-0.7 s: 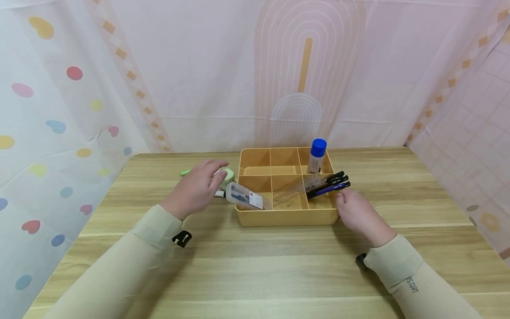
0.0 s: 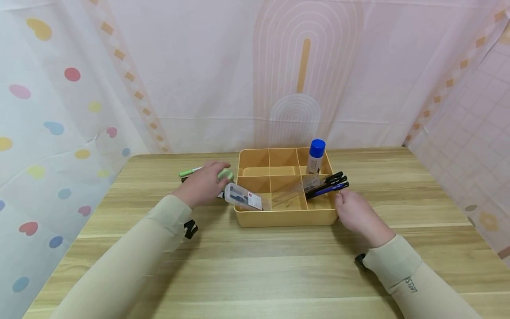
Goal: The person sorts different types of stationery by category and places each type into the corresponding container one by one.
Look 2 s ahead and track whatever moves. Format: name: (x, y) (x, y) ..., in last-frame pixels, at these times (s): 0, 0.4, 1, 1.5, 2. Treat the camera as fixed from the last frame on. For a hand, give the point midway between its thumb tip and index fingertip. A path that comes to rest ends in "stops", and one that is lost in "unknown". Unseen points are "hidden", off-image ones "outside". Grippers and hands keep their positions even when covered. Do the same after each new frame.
light green correction tape: (226, 175) (228, 175) (227, 176) (226, 174) (223, 157)
left hand: (219, 172) (220, 174) (219, 176) (218, 172) (215, 155)

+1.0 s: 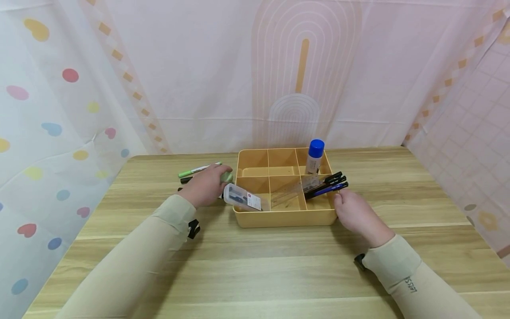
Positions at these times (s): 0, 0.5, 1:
light green correction tape: (226, 176) (225, 174) (222, 158)
left hand: (218, 177) (217, 173) (214, 155)

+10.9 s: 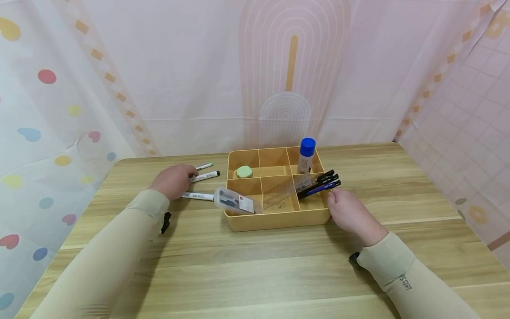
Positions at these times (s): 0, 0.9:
white marker with black cap: (201, 177) (200, 164)
left hand: (183, 178) (183, 167)

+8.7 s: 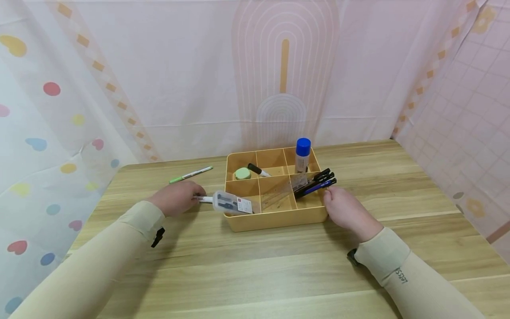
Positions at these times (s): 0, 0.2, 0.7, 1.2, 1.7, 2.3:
white marker with black cap: (202, 199) (203, 199) (203, 198) (201, 192) (203, 177) (220, 159)
left hand: (191, 199) (191, 199) (190, 199) (189, 194) (189, 181) (204, 163)

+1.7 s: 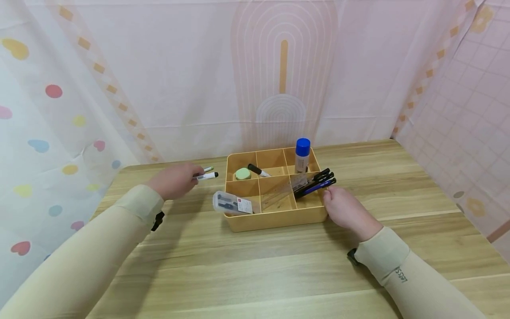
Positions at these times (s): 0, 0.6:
white marker with black cap: (203, 177) (219, 159)
left hand: (190, 181) (204, 164)

